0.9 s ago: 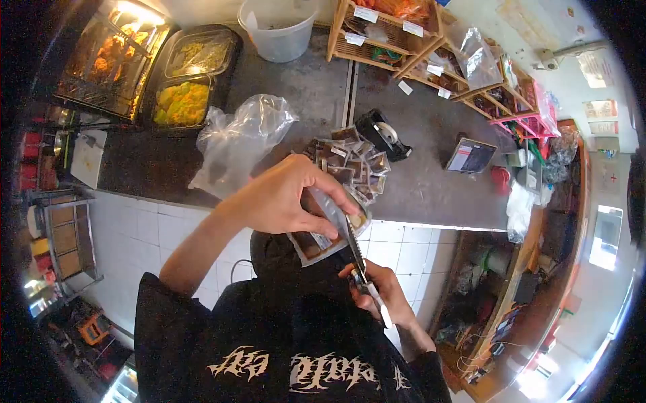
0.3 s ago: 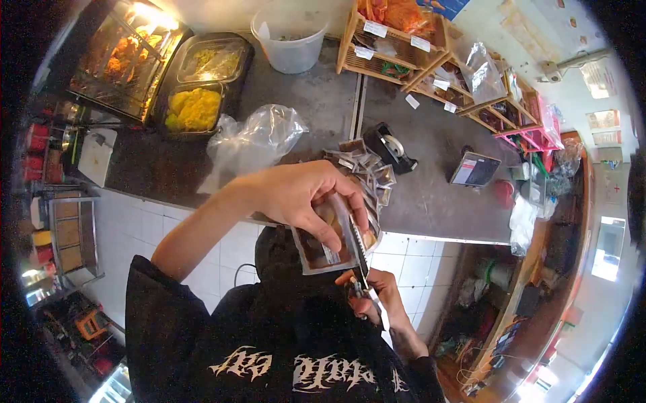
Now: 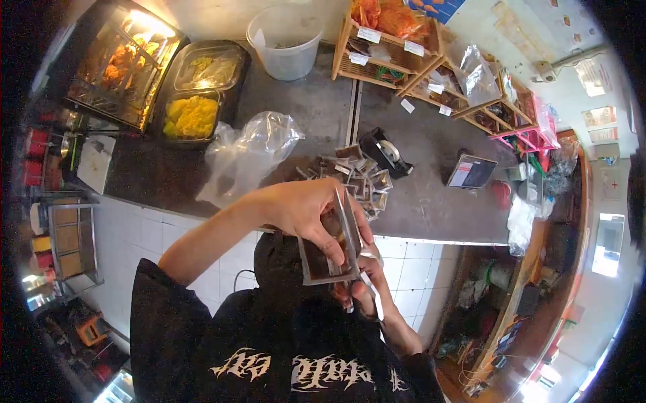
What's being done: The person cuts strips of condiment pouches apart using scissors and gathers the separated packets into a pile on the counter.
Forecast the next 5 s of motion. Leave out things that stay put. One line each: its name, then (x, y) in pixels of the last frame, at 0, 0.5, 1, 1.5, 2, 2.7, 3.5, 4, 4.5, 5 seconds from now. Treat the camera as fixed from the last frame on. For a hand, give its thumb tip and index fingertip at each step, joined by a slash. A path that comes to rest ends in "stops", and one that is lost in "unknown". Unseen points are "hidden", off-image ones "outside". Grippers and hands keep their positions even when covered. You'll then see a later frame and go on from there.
scissors with black and white handles: (363, 277) (397, 256) (371, 285) (366, 295) (363, 287) (362, 269) (377, 246) (364, 281) (360, 282) (358, 273)
strip of brown condiment pouches: (329, 245) (368, 206) (322, 231) (327, 251) (327, 255) (334, 238) (335, 229) (330, 219) (328, 233) (330, 242)
left hand: (336, 267)/(365, 240) (335, 279)/(361, 251) (323, 234)/(330, 218) (336, 255)/(359, 231) (340, 266)/(362, 235) (340, 258)/(364, 229) (338, 239)/(343, 218) (332, 228)/(351, 207) (336, 245)/(356, 226) (338, 263)/(358, 237)
right hand: (357, 288)/(339, 272) (388, 219)/(396, 204) (360, 313)/(356, 273) (357, 320)/(345, 295) (351, 311)/(344, 295) (357, 282)/(339, 265) (344, 244)/(356, 224) (350, 305)/(343, 270) (349, 308)/(339, 281) (354, 292)/(339, 285)

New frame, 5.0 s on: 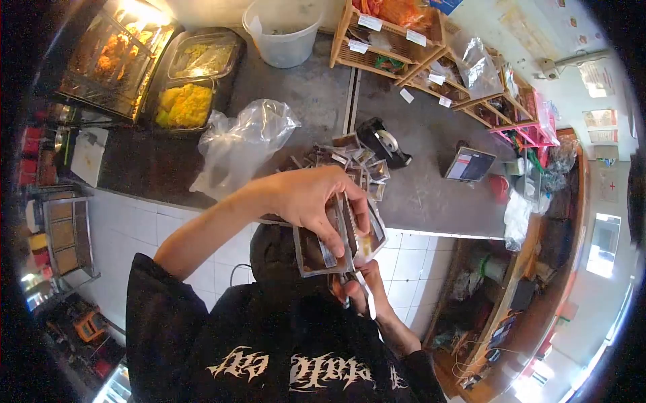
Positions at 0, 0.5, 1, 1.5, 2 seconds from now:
scissors with black and white handles: (356, 270) (356, 238) (414, 193) (415, 187) (415, 187)
strip of brown condiment pouches: (328, 238) (314, 230) (339, 160) hidden hidden
pile of separated condiment packets: (345, 169) (345, 169) (345, 169) (351, 157) (361, 144)
left hand: (337, 260)/(357, 233) (327, 235)/(339, 218) (343, 164)/(339, 151) (333, 192)/(348, 148) (350, 172)/(365, 150)
right hand: (353, 291)/(336, 281) (342, 262)/(340, 241) (410, 207)/(421, 197) (342, 183)/(373, 154) (346, 172)/(366, 152)

